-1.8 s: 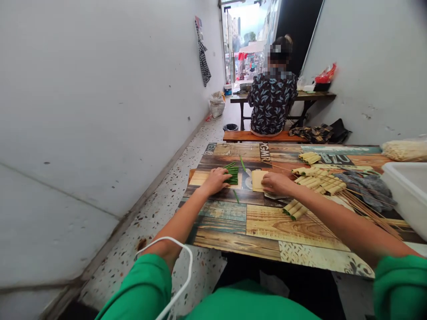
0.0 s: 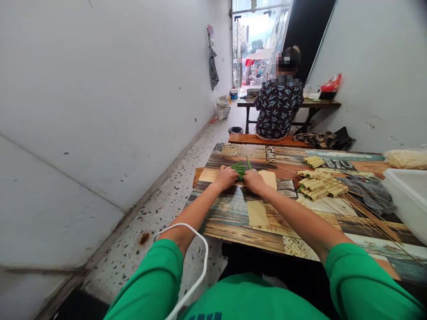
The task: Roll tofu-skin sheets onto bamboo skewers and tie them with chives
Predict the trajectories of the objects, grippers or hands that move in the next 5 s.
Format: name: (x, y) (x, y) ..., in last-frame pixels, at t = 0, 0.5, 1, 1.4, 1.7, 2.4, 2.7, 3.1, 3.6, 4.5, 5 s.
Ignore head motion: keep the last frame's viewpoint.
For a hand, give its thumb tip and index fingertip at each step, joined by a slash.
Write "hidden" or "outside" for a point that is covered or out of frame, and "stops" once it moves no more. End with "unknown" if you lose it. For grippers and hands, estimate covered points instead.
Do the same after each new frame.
small bunch of chives: hidden (238, 182) (240, 177) (242, 175) (245, 176) (251, 180) (258, 201) (261, 216) (261, 219) hidden hidden
left hand: (236, 178)/(236, 179) (233, 178)/(231, 183) (234, 177)/(235, 181) (240, 177)/(238, 183) (241, 178)/(241, 182) (250, 181)/(257, 179) (255, 201)/(258, 199) (257, 218)/(260, 218) (257, 223)/(255, 225) (257, 218)/(257, 221) (255, 218)/(256, 213)
right hand: (245, 179)/(245, 181) (243, 184)/(245, 183) (245, 175)/(246, 178) (246, 177)/(245, 179) (245, 181)/(247, 179) (248, 180)/(252, 182) (256, 200)/(259, 203) (265, 218)/(265, 221) (263, 224)/(263, 223) (263, 218)/(261, 217) (260, 218)/(263, 221)

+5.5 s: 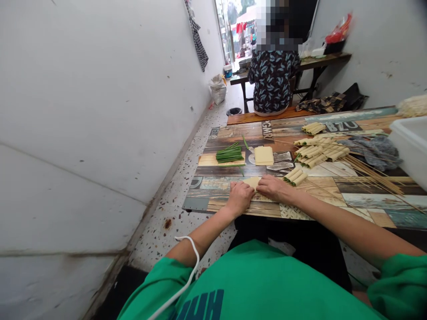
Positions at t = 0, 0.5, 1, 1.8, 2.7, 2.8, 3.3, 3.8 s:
skewer of tofu-skin rolls: (296, 177) (296, 177) (296, 177) (296, 177) (296, 177) (294, 178) (282, 185) (267, 189)
left hand: (255, 191)/(251, 196) (255, 192)/(252, 195) (254, 189)/(251, 195) (250, 191)/(251, 187) (250, 182)/(247, 184) (250, 182)/(247, 183) (253, 180)/(251, 184) (252, 183)/(251, 184)
right hand: (256, 191)/(260, 193) (256, 189)/(258, 193) (256, 189)/(259, 190) (252, 187)/(254, 187) (267, 181)/(262, 174) (282, 181)/(278, 176) (308, 198)/(303, 197) (294, 203)/(288, 204)

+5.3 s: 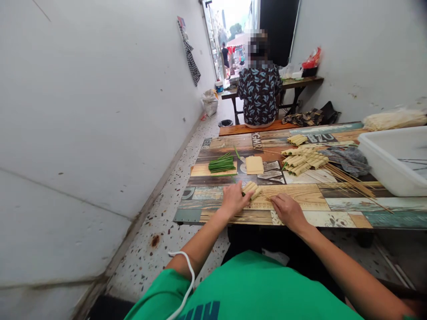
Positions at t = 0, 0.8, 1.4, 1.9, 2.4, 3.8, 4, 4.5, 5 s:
bamboo skewer: hidden hidden (358, 186) (333, 224) (275, 215) (274, 212) (274, 212) (272, 210) (269, 206)
left hand: (250, 190)/(243, 185) (253, 197)/(250, 190) (253, 196)/(251, 191) (254, 197)/(250, 191) (252, 197)/(250, 195) stops
right hand: (273, 200)/(271, 203) (359, 186)/(357, 189) (378, 202)/(379, 204) (369, 256)/(359, 241) (299, 241)/(286, 229) (295, 236)/(283, 226) (295, 234)/(284, 224) (293, 229)/(282, 221) (290, 224)/(278, 217)

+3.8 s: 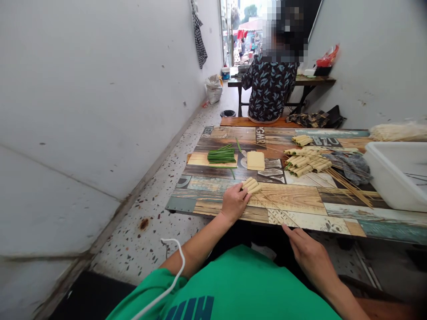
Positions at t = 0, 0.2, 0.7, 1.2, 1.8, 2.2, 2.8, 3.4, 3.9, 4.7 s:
skewer of tofu-skin rolls: (252, 186) (252, 186) (252, 185) (251, 185) (251, 184) (251, 185) (251, 183) (257, 182) (293, 143) (289, 145)
bamboo skewer: (271, 212) (271, 211) (269, 209) (267, 204) (265, 202) (264, 201) (259, 194) hidden hidden hidden
left hand: (250, 194)/(248, 193) (250, 194)/(247, 194) (249, 193)/(247, 193) (248, 193)/(247, 192) (248, 193)/(247, 192) (248, 192)/(248, 192) (248, 192)/(248, 194) (247, 190)/(247, 182) (245, 191)/(250, 186) (247, 192)/(250, 193)
right hand: (290, 237)/(279, 226) (290, 235)/(279, 224) (289, 231)/(278, 221) (286, 225)/(275, 216) (282, 220)/(271, 212) (279, 217)/(269, 209) (269, 208)/(259, 202) (290, 207)/(289, 213) (314, 153)/(314, 156) (310, 160)/(310, 163)

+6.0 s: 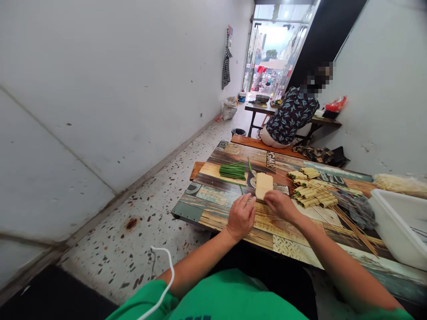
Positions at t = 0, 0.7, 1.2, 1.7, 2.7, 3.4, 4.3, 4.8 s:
tofu-skin sheet: (264, 188) (260, 212) (260, 213) (260, 213) (260, 213) (260, 213) (262, 211) (262, 209)
small bunch of chives: hidden hidden (238, 172) (239, 173) (260, 205) (261, 217) hidden hidden
left hand: (253, 209)/(257, 199) (265, 225)/(259, 226) (233, 175)/(234, 175) (237, 175)/(236, 180) (259, 203)/(260, 200) (258, 218)/(256, 220) stops
right hand: (266, 199)/(264, 203) (239, 177)/(241, 178) (243, 174)/(244, 177) unknown

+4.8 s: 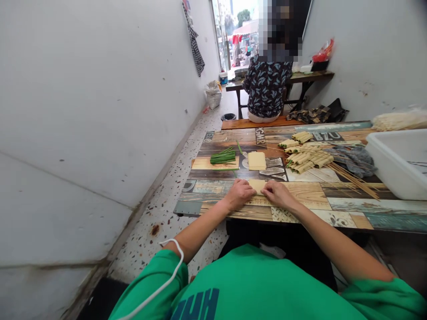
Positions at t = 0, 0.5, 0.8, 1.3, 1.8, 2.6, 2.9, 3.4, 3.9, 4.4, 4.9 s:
tofu-skin sheet: (258, 187) (258, 187) (258, 187) (256, 186) (256, 185) (258, 181) (258, 177) (260, 180) stops
bamboo skewer: hidden hidden hidden hidden hidden hidden hidden hidden (356, 183) (378, 206) (346, 217)
left hand: (254, 196)/(255, 195) (257, 194)/(255, 195) (257, 193)/(254, 196) (257, 193)/(253, 195) (256, 189)/(255, 193) (257, 186)/(257, 186) (258, 182)/(256, 183) (256, 180)/(256, 182) (258, 180)/(257, 182) stops
right hand: (262, 190)/(265, 196) (264, 191)/(261, 192) (258, 195)/(257, 196) (257, 191)/(260, 196) (258, 192)/(259, 192) (260, 185)/(260, 184) (262, 183)/(260, 181) (375, 199)/(372, 205) (376, 196)/(375, 200) (408, 231)/(392, 220) (371, 256)/(363, 229)

